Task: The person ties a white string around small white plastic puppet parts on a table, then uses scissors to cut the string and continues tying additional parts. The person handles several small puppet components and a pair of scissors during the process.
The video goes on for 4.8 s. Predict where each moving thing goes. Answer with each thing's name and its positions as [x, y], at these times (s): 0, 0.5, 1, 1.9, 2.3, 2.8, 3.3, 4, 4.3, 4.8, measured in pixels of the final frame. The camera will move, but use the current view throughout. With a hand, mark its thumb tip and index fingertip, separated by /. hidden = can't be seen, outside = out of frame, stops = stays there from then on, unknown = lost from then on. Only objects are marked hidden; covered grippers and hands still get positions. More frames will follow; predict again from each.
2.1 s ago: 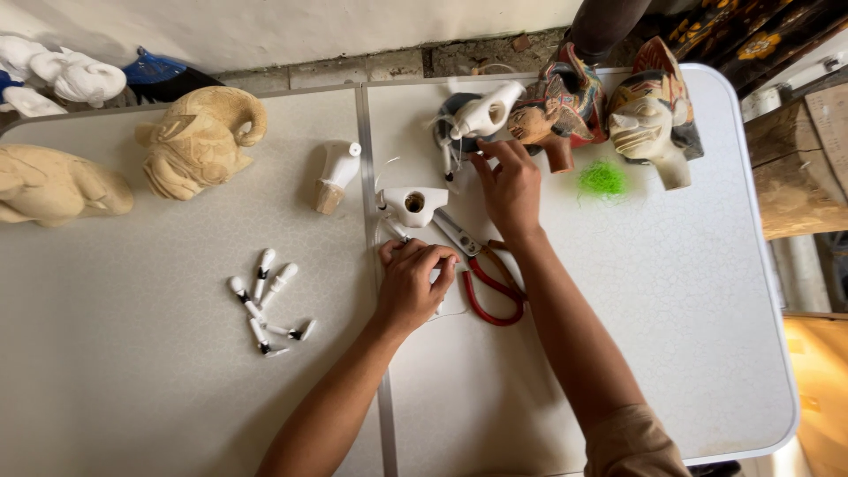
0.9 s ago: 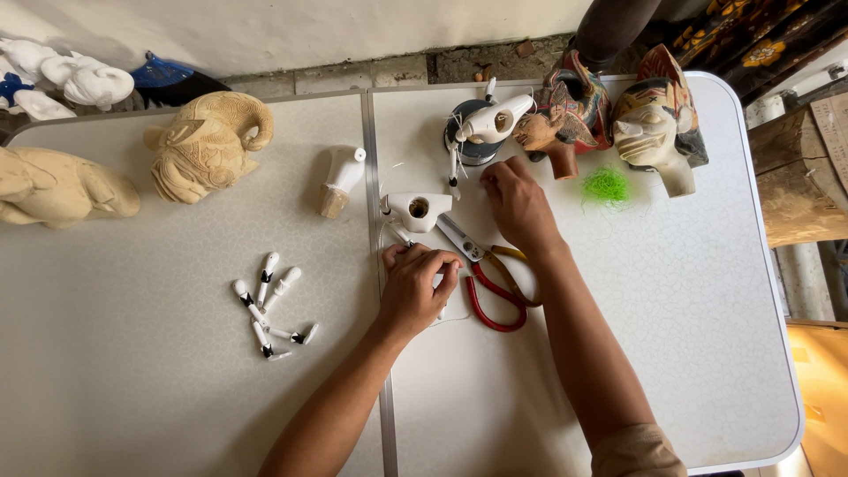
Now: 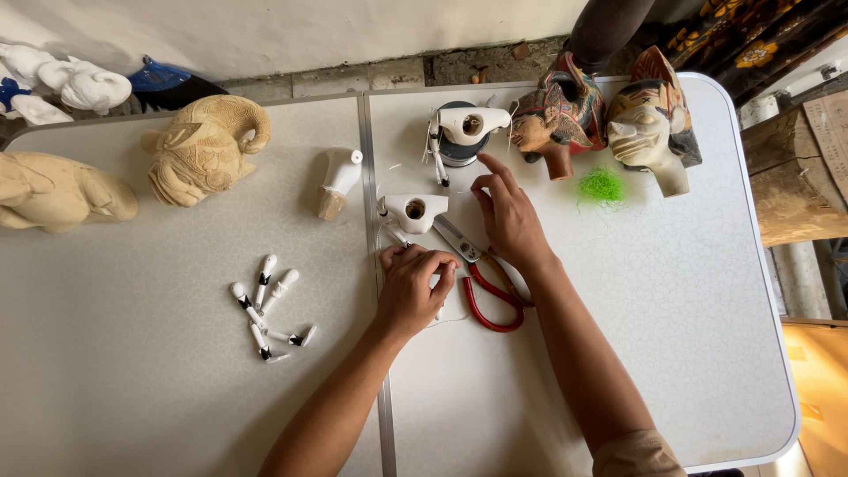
white puppet torso with strung arms and wooden base: [470, 126] [472, 127] [472, 127] [466, 124] [457, 128] [455, 128] [455, 128] [444, 125] stops
right hand: [477, 190]/[477, 189] [502, 185]/[498, 180] [496, 189]/[485, 159] [492, 188]/[486, 145] [487, 191]/[467, 160] [492, 188]/[482, 160] [490, 191]/[483, 152] [501, 188]/[488, 179] [503, 193]/[501, 173] [494, 183]/[501, 154]

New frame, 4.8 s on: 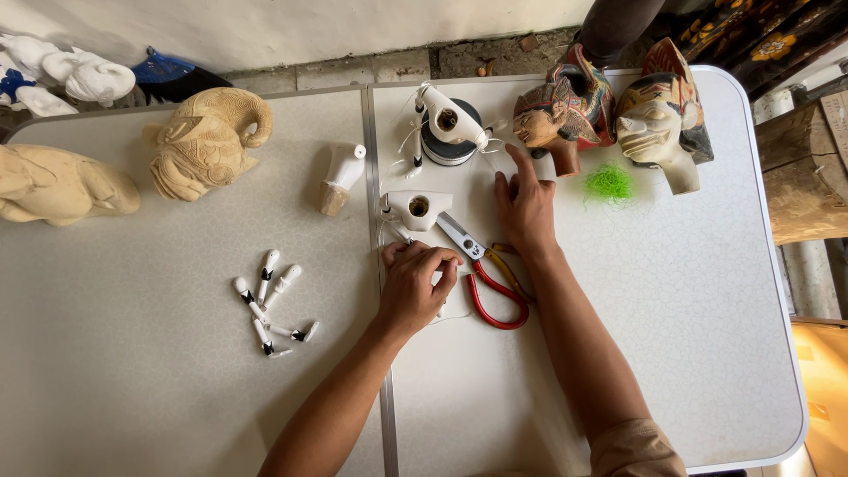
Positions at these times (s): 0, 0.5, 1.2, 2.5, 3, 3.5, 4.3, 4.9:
right hand: [500, 179]/[507, 149] [485, 201]/[475, 160] [484, 201]/[479, 159] [494, 193]/[486, 172] [481, 215]/[464, 190] [466, 211]/[470, 149] [484, 220]/[465, 160] [484, 212]/[477, 154]

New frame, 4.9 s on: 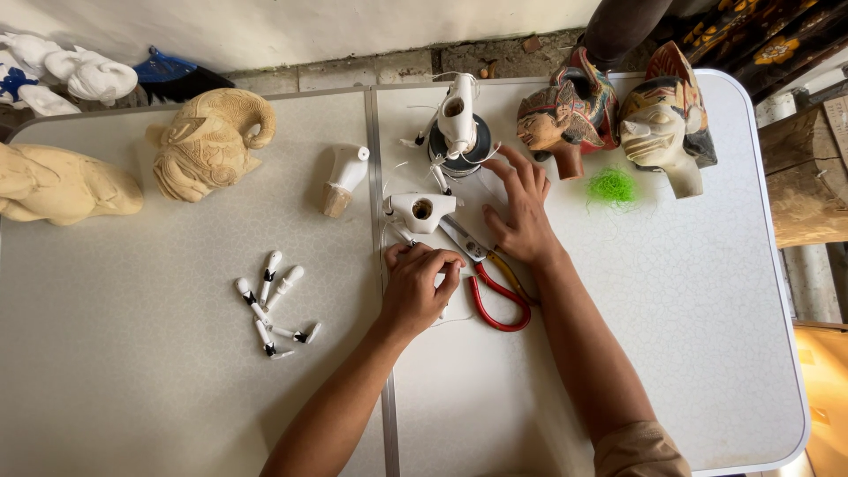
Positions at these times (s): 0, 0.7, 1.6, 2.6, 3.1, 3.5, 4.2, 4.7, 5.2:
white puppet torso with strung arms and wooden base: [457, 114] [458, 101] [469, 97] [471, 95] [471, 95] [470, 93] [464, 102] stops
white string: hidden [471, 185] [464, 185] [511, 181] [517, 167] [527, 180] [554, 215] stops
right hand: [488, 215]/[481, 157] [476, 224]/[466, 162] [474, 224]/[471, 153] [512, 185]/[509, 175] [532, 198]/[541, 195] [488, 203]/[482, 153] [473, 211]/[458, 158] [474, 209]/[456, 160] [493, 183]/[493, 168]

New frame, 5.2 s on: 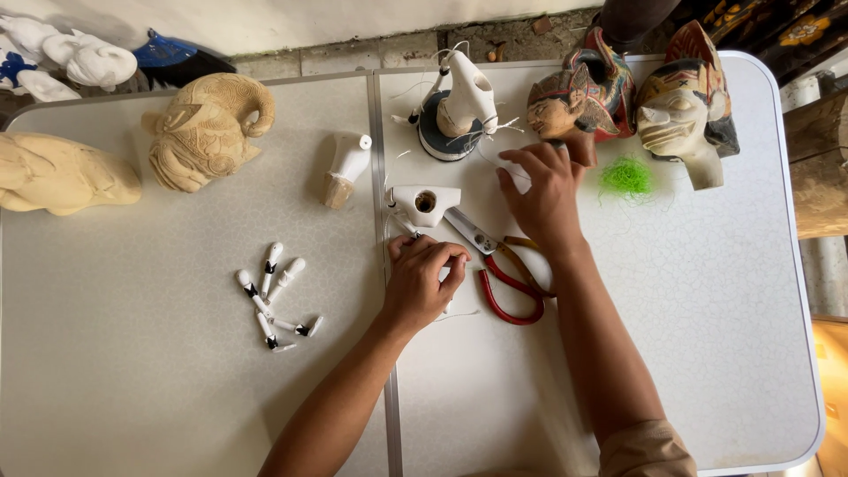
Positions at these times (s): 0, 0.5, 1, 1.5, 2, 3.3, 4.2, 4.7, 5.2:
right hand: [501, 174]/[501, 158] [506, 183]/[510, 182] [484, 191]/[473, 153] [490, 176]/[498, 152] [503, 172]/[511, 162] [485, 182]/[467, 161] [502, 172]/[505, 162] [488, 187]/[467, 159] [476, 195]/[457, 158]

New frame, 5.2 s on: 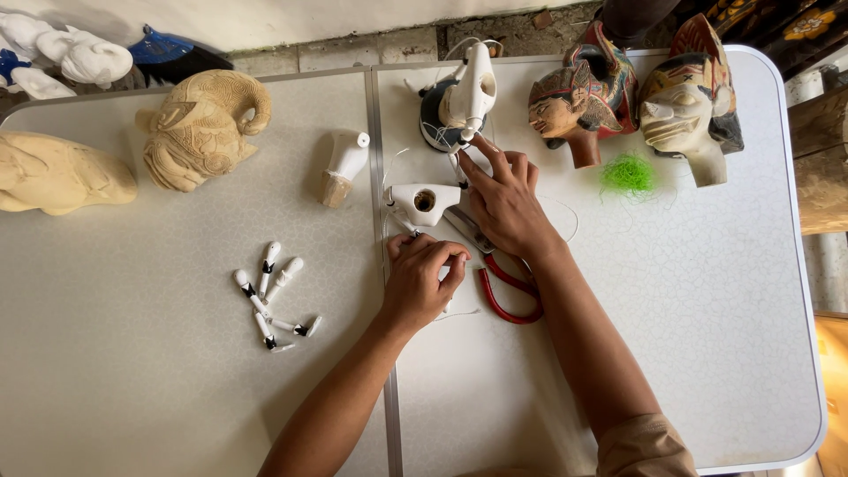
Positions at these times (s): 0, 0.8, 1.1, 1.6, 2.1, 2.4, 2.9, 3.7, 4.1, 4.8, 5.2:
black spool of white string: [450, 119] [451, 119] [449, 120] [449, 120] [449, 120] [449, 122] [454, 130] [454, 128] [454, 128] [487, 132] [487, 132]
white puppet torso with strung arms and wooden base: [473, 89] [475, 99] [469, 105] [469, 105] [469, 105] [468, 107] [473, 119] [473, 117] [473, 119] [499, 124] [499, 123]
white string: [574, 213] [574, 213] [509, 139] [518, 188] [521, 196] [485, 226] [468, 231] [469, 243] [463, 238] [450, 220] [455, 232]
left hand: [463, 257]/[468, 254] [463, 257]/[468, 254] [463, 256]/[467, 254] [463, 259]/[467, 257] [468, 270]/[471, 263] [460, 276]/[473, 253] [453, 257]/[462, 264] [463, 269]/[463, 269] [453, 268]/[452, 270] [403, 276]/[416, 268] [410, 275]/[421, 275]
right hand: [476, 193]/[457, 155] [492, 189]/[468, 159] [508, 176]/[500, 161] [536, 206]/[537, 202] [520, 196]/[523, 180] [506, 248]/[489, 238] [470, 291]/[467, 280] [498, 209]/[496, 183] [500, 178]/[481, 142] [493, 162]/[498, 156] [520, 210]/[515, 195]

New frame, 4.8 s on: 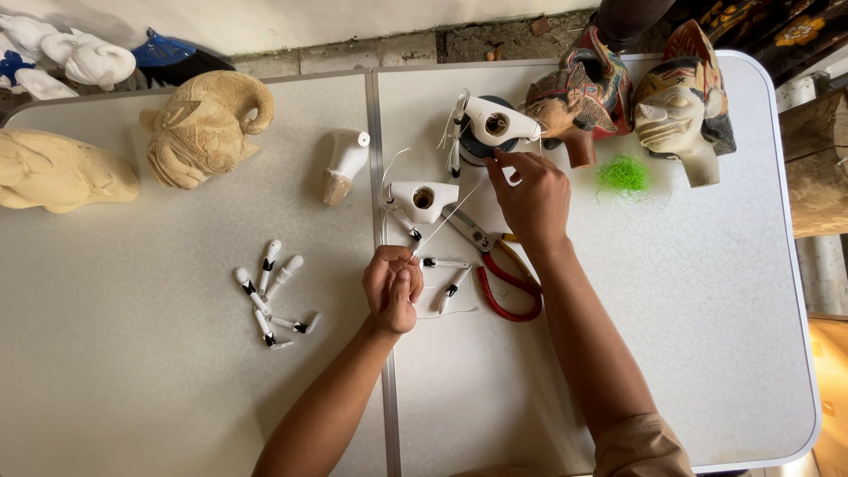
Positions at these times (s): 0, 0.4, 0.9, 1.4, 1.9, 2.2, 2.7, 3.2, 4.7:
scissors with red and yellow handles: [497, 252] [497, 252] [497, 250] [525, 242] [560, 239] [594, 247] [601, 231] [588, 223] [569, 237]
white string: [449, 216] [454, 227] [457, 222] [461, 222] [465, 223] [466, 226] [470, 232] [470, 238] [445, 243]
left hand: [402, 273]/[416, 266] [410, 273]/[419, 273] [408, 266]/[417, 269] [411, 267]/[419, 270] [417, 275]/[424, 277] [422, 279]/[427, 284] [431, 287]/[431, 295] [437, 297]/[435, 304] [445, 285]/[451, 290]
right hand: [491, 163]/[496, 157] [518, 209]/[513, 195] [491, 286]/[516, 245] [542, 274]/[534, 230] [562, 269]/[561, 235] [593, 266]/[592, 259] [602, 246]/[588, 242] [591, 239]/[578, 241] [565, 262]/[576, 242]

